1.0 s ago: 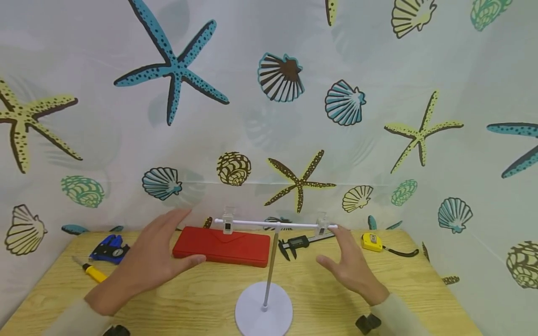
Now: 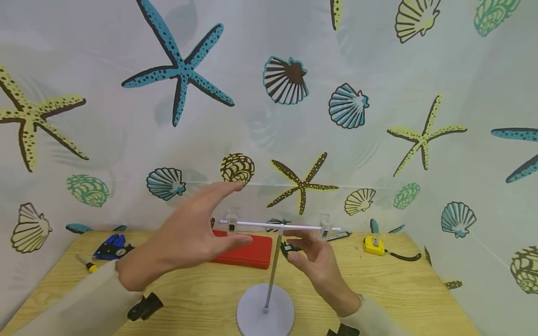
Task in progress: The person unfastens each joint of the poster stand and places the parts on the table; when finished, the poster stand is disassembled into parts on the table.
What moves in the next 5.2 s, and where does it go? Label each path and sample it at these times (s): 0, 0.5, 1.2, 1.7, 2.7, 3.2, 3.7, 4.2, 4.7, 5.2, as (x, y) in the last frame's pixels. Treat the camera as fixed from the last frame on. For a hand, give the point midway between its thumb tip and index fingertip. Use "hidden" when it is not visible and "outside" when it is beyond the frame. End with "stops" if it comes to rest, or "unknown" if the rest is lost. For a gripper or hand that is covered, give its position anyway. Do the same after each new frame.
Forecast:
white crossbar with clear clips: (281, 227) (281, 227) (283, 227) (284, 228) (283, 227) (284, 228) (284, 222) (270, 221) (254, 233) (241, 251)
left hand: (238, 207) (263, 216) (264, 224) (263, 226) (262, 226) (264, 227) (266, 218) (256, 220) (244, 231) (233, 244)
right hand: (271, 232) (265, 227) (262, 226) (262, 227) stops

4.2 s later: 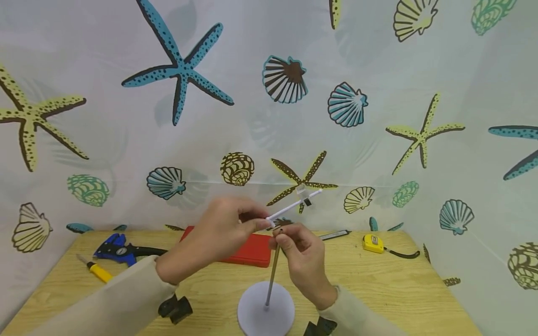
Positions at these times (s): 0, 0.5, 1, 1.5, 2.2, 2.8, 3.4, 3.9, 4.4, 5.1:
white crossbar with clear clips: (270, 219) (253, 231) (240, 248) (228, 271) (217, 302) (218, 308) (219, 310) (219, 310) (220, 293) (220, 293)
left hand: (257, 218) (244, 229) (233, 242) (222, 264) (210, 293) (209, 300) (211, 300) (210, 298) (231, 276) (260, 288)
right hand: (262, 228) (261, 229) (262, 229) (261, 229) (261, 230) (261, 230) (261, 230) (261, 229) (261, 230) (251, 257)

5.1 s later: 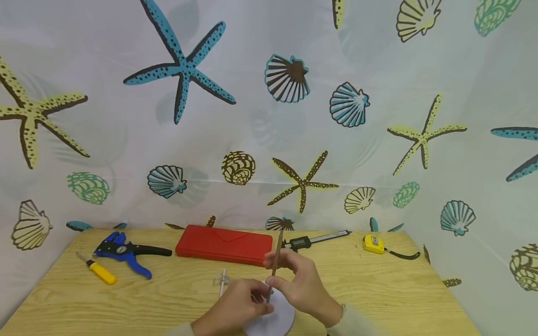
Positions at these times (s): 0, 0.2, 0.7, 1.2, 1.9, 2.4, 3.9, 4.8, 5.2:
right hand: (252, 257) (251, 262) (252, 268) stops

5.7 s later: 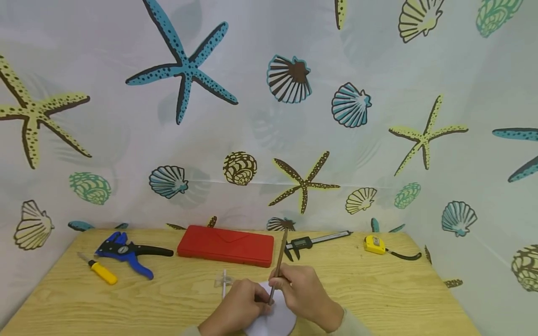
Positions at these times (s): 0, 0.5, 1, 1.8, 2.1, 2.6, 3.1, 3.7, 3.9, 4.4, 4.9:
thin metal pole: (278, 267) (278, 267) (277, 268) (278, 268) (277, 268) (279, 266) (290, 253) (301, 239) (303, 239) (311, 239) (316, 250)

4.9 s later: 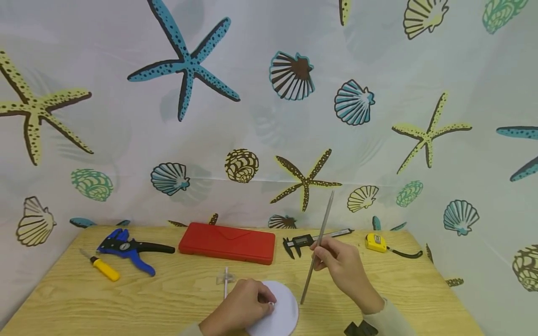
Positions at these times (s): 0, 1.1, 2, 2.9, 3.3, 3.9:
thin metal pole: (318, 247) (317, 278) (311, 292) (302, 303) stops
right hand: (294, 241) (295, 266) (290, 283) (284, 291) stops

